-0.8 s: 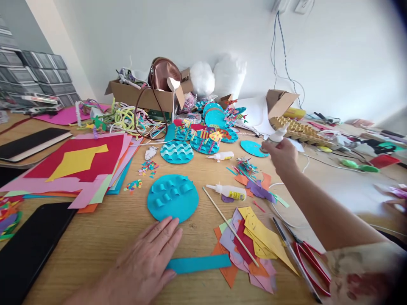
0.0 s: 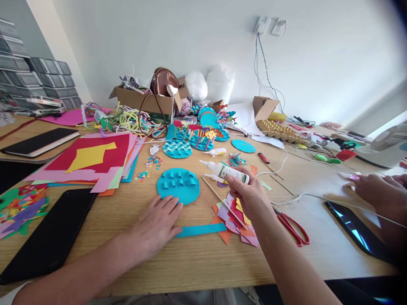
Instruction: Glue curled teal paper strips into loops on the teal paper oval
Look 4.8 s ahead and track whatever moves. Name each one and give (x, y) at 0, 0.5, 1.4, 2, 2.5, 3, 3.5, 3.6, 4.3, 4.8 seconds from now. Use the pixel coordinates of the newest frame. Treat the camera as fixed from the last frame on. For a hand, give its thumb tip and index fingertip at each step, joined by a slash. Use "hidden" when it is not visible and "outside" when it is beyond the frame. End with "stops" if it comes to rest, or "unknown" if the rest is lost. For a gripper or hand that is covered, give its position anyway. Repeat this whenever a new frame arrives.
white glue bottle with pale label: (226, 172) (213, 167) (214, 171) (211, 172) (211, 171) (209, 172) (206, 173) (206, 173) (206, 172) (212, 172)
left hand: (178, 228)/(184, 208) (185, 222)/(189, 205) (183, 210)/(191, 201) (189, 212)/(194, 200) stops
right hand: (225, 176)/(227, 174) (212, 170)/(217, 166) (207, 175)/(212, 174) (203, 177)/(209, 174) (202, 176)/(207, 175) (201, 177)/(206, 176) (199, 177)/(204, 176) (198, 177)/(203, 176) (198, 176)/(204, 174) (208, 170)/(210, 172)

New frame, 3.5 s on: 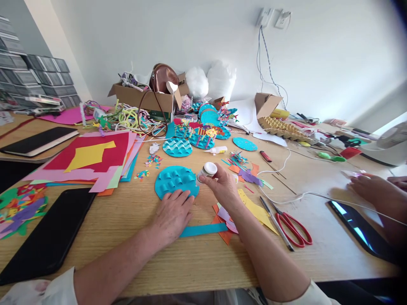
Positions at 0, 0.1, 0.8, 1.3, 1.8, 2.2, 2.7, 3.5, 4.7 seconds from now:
left hand: (190, 212)/(195, 200) (190, 212)/(195, 200) (190, 211)/(195, 198) (189, 211)/(193, 199) (187, 211)/(193, 199) (188, 211)/(194, 200) (186, 211)/(192, 199) (163, 212)/(174, 208) (170, 213)/(178, 205)
right hand: (199, 176)/(204, 175) (199, 176)/(203, 175) (198, 175)/(205, 173) (208, 169)/(211, 171) (203, 173)/(208, 173) (202, 175)/(207, 174) (201, 176)/(206, 174) (195, 181)/(199, 178) (195, 178)/(199, 176)

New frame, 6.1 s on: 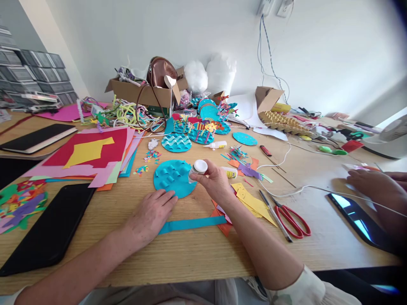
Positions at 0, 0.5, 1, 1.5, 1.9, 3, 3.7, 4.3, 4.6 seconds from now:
white glue bottle with pale label: (198, 169) (199, 169) (203, 167) (191, 175) (188, 177) (188, 175) (189, 177) (181, 176) (176, 177)
left hand: (171, 206)/(177, 200) (171, 206)/(177, 200) (167, 207)/(175, 200) (162, 209)/(172, 202) (163, 210)/(172, 202) (163, 210)/(171, 201) (163, 212)/(171, 202) (158, 207)/(165, 200) (158, 208)/(165, 199)
right hand: (191, 175)/(195, 172) (191, 174)/(195, 171) (197, 170)/(201, 166) (183, 182)/(188, 176) (181, 182)/(187, 181) (181, 182)/(186, 178) (180, 183)/(185, 178) (174, 184)/(178, 178) (167, 185)/(174, 180)

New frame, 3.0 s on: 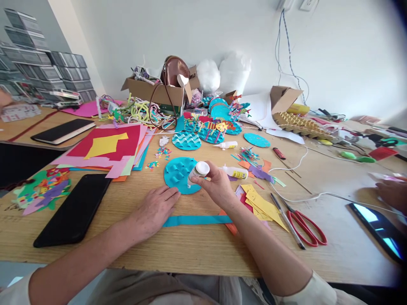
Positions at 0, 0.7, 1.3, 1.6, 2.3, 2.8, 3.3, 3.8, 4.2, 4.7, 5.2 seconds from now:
white glue bottle with pale label: (198, 172) (199, 174) (192, 173) (187, 173) (186, 174) (187, 173) (187, 175) (186, 174) (189, 174) (189, 175) (206, 170)
left hand: (172, 205)/(180, 197) (172, 206)/(181, 197) (168, 201)/(174, 195) (168, 202)/(174, 195) (168, 202)/(175, 194) (169, 202)/(176, 195) (168, 202)/(175, 194) (167, 202)/(175, 194) (167, 202)/(175, 194) (168, 202)/(175, 194) (166, 199)/(175, 193)
right hand: (191, 179)/(196, 175) (191, 179)/(195, 175) (185, 180)/(189, 174) (179, 180)/(185, 176) (179, 180)/(185, 178) (178, 180)/(185, 178) (178, 181)/(185, 179) (179, 181)/(185, 178) (179, 181)/(186, 178) (180, 181)/(186, 177) (210, 165)/(210, 166)

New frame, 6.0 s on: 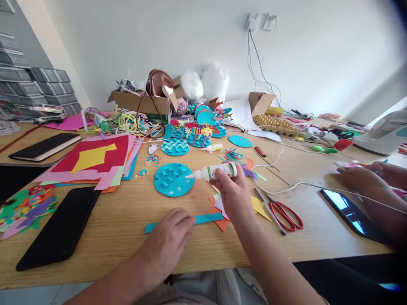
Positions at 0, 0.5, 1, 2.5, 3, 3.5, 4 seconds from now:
white glue bottle with pale label: (215, 173) (187, 173) (187, 171) (191, 169) (195, 166) (188, 171) (188, 171)
left hand: (186, 225)/(199, 219) (178, 215)/(186, 204) (180, 211)/(185, 201) stops
right hand: (215, 170)/(220, 168) (184, 178)/(182, 162) (184, 178)/(180, 163) (187, 175)/(185, 161) (192, 171)/(191, 157) (187, 176)/(185, 164) (186, 176)/(184, 167)

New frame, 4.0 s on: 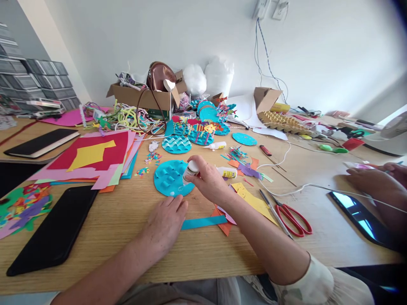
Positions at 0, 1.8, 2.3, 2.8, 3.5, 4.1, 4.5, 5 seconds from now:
long teal paper strip: (189, 224) (189, 224) (189, 224) (189, 224) (175, 228) (177, 228) (178, 206) (178, 189)
white glue bottle with pale label: (191, 171) (226, 143) (229, 127) (224, 132) stops
left hand: (180, 212)/(187, 204) (193, 196)/(199, 189) unknown
right hand: (188, 176)/(186, 167) (219, 156)/(220, 147) (223, 135)/(225, 130) (230, 137)/(232, 133) (191, 228)/(189, 223) (195, 223)/(189, 222) (207, 189)/(201, 183) (203, 170)/(201, 172)

